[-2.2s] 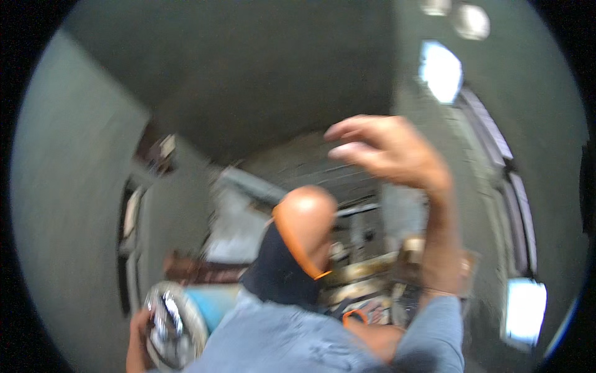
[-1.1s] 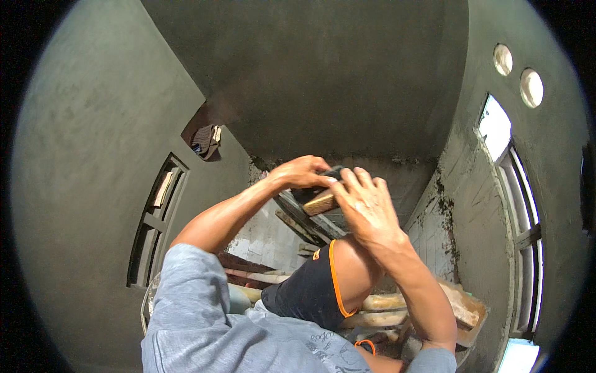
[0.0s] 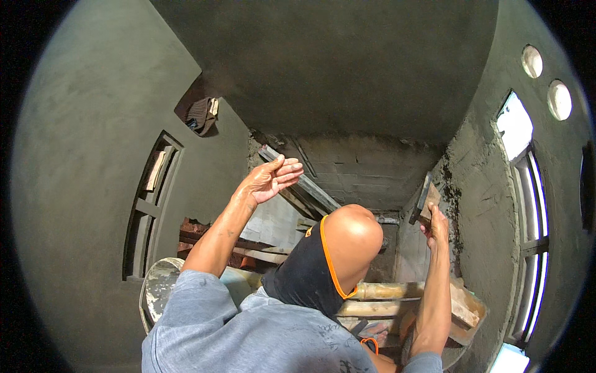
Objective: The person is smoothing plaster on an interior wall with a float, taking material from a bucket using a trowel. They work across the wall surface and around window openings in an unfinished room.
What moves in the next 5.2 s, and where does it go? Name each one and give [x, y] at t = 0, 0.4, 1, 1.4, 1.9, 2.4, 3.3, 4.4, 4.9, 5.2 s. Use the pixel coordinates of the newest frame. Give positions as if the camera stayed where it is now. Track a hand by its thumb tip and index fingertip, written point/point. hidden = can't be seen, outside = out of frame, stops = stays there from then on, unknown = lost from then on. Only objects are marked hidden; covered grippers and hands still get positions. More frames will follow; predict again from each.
dark sponge float with wooden handle: [426, 200] [430, 195] [425, 194] [416, 188] [420, 173] [457, 166] [482, 179] [552, 188] [564, 170] [564, 249]
left hand: [282, 155]/[296, 160] [252, 182]/[247, 188] [197, 304]/[196, 315] [180, 304]/[171, 297] [181, 235]/[173, 230] [288, 201]/[302, 167] [404, 184]/[399, 164] [483, 334]/[495, 319] [481, 331]/[494, 317] [480, 329]/[493, 317]
right hand: [432, 202]/[429, 206] [433, 200]/[429, 202] [433, 197]/[428, 198] [424, 192]/[420, 197] [430, 173]/[425, 177] [463, 165]/[457, 169] [490, 182]/[481, 176] [559, 186]/[554, 173] [573, 191]/[562, 168] [568, 261]/[561, 242]

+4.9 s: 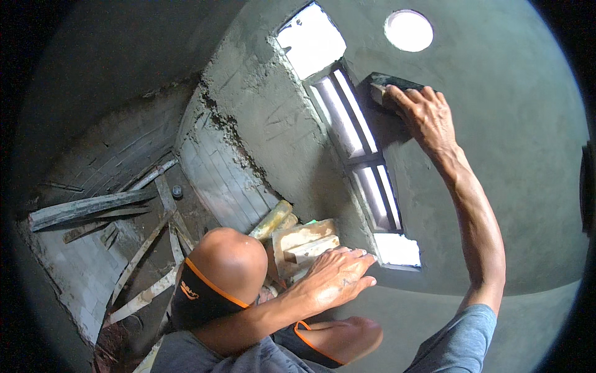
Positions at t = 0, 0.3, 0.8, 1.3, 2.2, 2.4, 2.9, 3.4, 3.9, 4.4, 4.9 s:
dark sponge float with wooden handle: [396, 94] [405, 163] [367, 71] [410, 216] [406, 131] [394, 80] [424, 243] [419, 254] [407, 214] [421, 233] [424, 276]
left hand: [370, 281]/[368, 258] [371, 285]/[370, 263] [373, 285]/[371, 262] [363, 282]/[363, 260] [365, 290]/[364, 270] [368, 289]/[366, 268] [364, 289]/[367, 267] [356, 290]/[362, 267] [327, 220]/[327, 187] [323, 202]/[317, 175] [317, 193]/[315, 171]
right hand: [410, 115]/[393, 93] [414, 172]/[398, 157] [367, 64]/[358, 57] [417, 221]/[407, 213] [414, 149]/[398, 135] [399, 71]/[392, 61] [430, 241]/[420, 234] [420, 265]/[424, 254] [401, 210]/[400, 215] [416, 226]/[410, 229] [426, 276]/[421, 275]

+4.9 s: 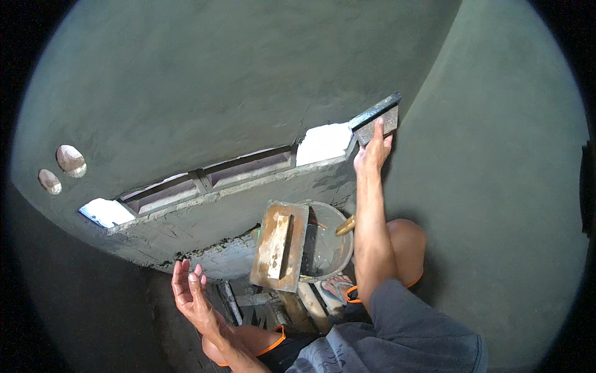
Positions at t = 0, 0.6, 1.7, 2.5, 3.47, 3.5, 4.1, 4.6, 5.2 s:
dark sponge float with wooden handle: [376, 119] [315, 127] [330, 121] [230, 184] [330, 260] [330, 259] [353, 155] [347, 122] [241, 143]
left hand: [190, 275]/[179, 262] [186, 269]/[175, 259] [194, 272]/[184, 261] [204, 264]/[192, 253] [221, 268]/[208, 253] [222, 268]/[209, 253] [221, 256]/[213, 245] [217, 261]/[209, 251] [218, 261]/[208, 250]
right hand: [374, 119]/[375, 118] [317, 138]/[318, 134] [329, 130]/[339, 123] [251, 194]/[239, 172] [322, 250]/[327, 250] [324, 248]/[329, 248] [369, 166]/[361, 155] [333, 135]/[342, 127] [253, 172]/[262, 151]

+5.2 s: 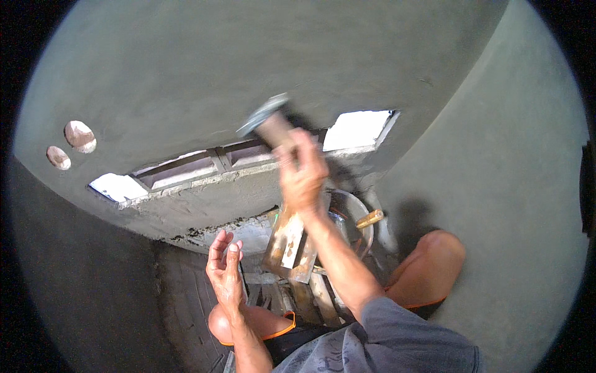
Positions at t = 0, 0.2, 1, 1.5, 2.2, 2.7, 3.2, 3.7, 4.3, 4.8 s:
dark sponge float with wooden handle: [270, 123] [270, 125] [186, 156] [309, 123] [317, 118] [327, 116] [222, 146] [245, 129] [279, 121] [414, 106]
left hand: [235, 245]/[226, 232] [237, 246]/[228, 232] [194, 262]/[174, 255] [199, 257]/[182, 247] [199, 261]/[181, 251] [196, 266]/[177, 256] [184, 276]/[165, 268] [191, 267]/[173, 257] [192, 260]/[175, 252] [199, 248]/[184, 241]
right hand: [281, 154]/[293, 133] [284, 149]/[288, 126] [209, 175]/[202, 148] [328, 149]/[328, 132] [320, 146]/[313, 122] [324, 125]/[336, 118] [235, 169]/[230, 146] [257, 154]/[251, 129] [282, 147]/[293, 137] [410, 112]/[418, 109]

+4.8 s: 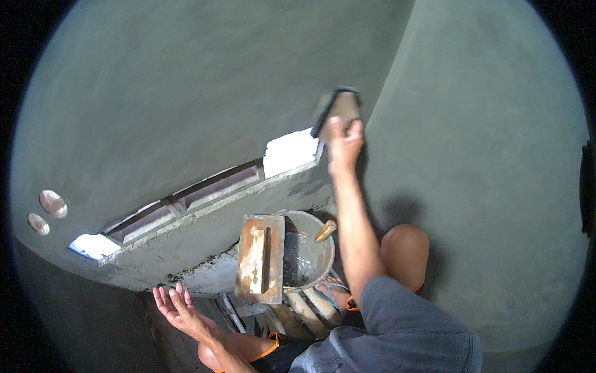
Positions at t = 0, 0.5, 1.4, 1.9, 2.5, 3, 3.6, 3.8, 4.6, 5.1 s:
dark sponge float with wooden handle: [338, 113] [358, 122] [342, 173] [348, 125] [332, 182] [337, 182] [317, 248] [314, 259] [319, 253] [356, 205]
left hand: [170, 291]/[157, 287] [175, 286]/[160, 282] [172, 285]/[159, 281] [151, 296]/[136, 289] [120, 307]/[100, 303] [139, 308]/[119, 301] [247, 278]/[231, 264] [263, 269]/[249, 257] [262, 270]/[251, 267] [259, 274]/[242, 262]
right hand: [334, 120]/[344, 115] [354, 125]/[361, 121] [340, 173]/[354, 176] [344, 129]/[359, 126] [326, 186]/[338, 185] [334, 183]/[342, 186] [316, 240]/[305, 226] [306, 253]/[303, 238] [314, 248]/[311, 235] [363, 192]/[350, 189]

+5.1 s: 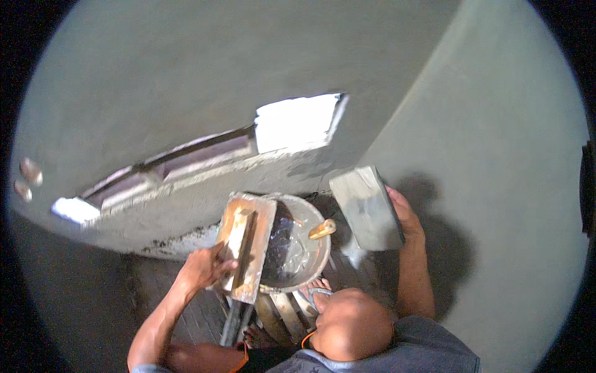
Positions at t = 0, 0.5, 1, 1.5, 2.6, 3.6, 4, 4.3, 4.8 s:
dark sponge float with wooden handle: [367, 208] [359, 136] [356, 144] [346, 146] [369, 109] [321, 203] [318, 197] [323, 185] [339, 174]
left hand: [234, 267]/[219, 247] [186, 286]/[166, 263] [187, 286]/[165, 270] [187, 284]/[165, 267] [177, 282]/[160, 270] [171, 288]/[157, 275] [169, 288]/[155, 275] stops
right hand: [379, 195]/[364, 185] [352, 145]/[372, 140] [352, 157]/[370, 148] [344, 158]/[357, 145] [360, 122]/[387, 111] [315, 207]/[324, 201] [324, 195]/[314, 193] [331, 186]/[322, 181] [335, 181]/[348, 171]

